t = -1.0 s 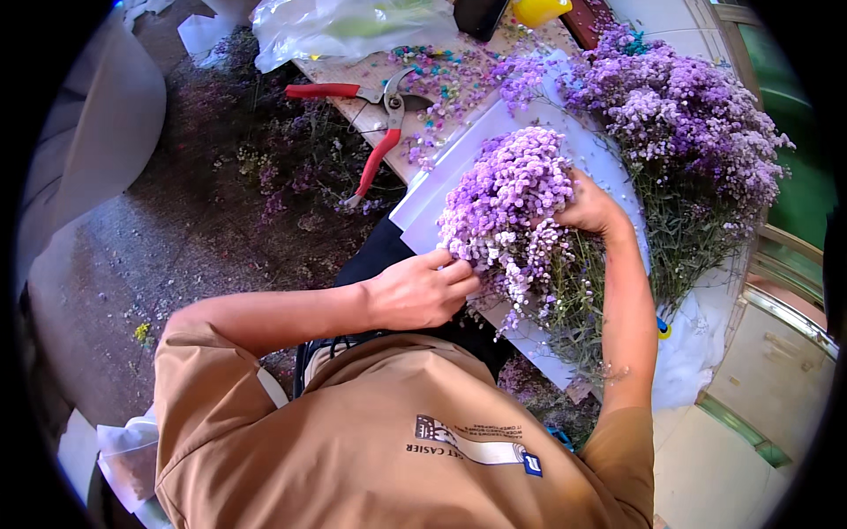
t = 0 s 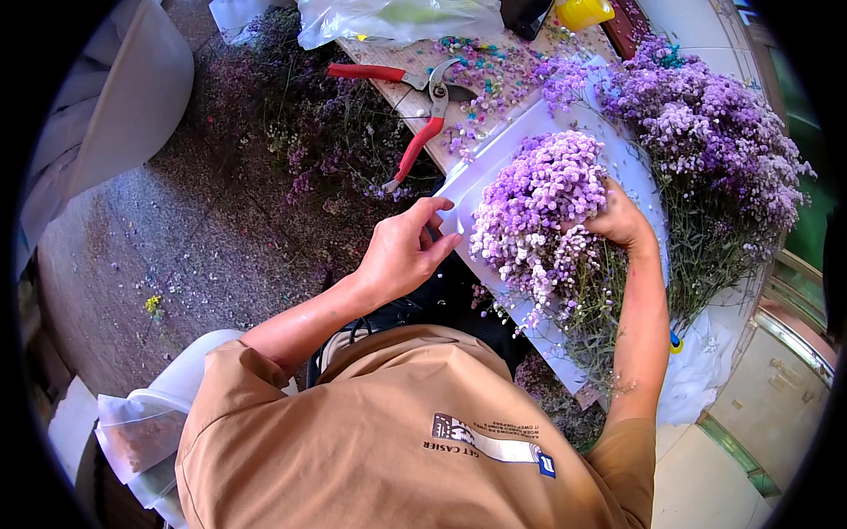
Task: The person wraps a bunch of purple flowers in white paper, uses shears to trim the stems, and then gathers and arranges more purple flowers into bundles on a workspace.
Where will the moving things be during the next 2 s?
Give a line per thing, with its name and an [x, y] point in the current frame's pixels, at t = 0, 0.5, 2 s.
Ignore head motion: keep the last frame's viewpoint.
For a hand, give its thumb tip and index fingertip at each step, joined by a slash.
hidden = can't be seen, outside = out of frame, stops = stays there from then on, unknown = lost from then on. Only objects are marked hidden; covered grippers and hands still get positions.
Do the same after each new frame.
left hand: [451, 237]/[448, 212] [461, 245]/[469, 230] [453, 248]/[447, 205]

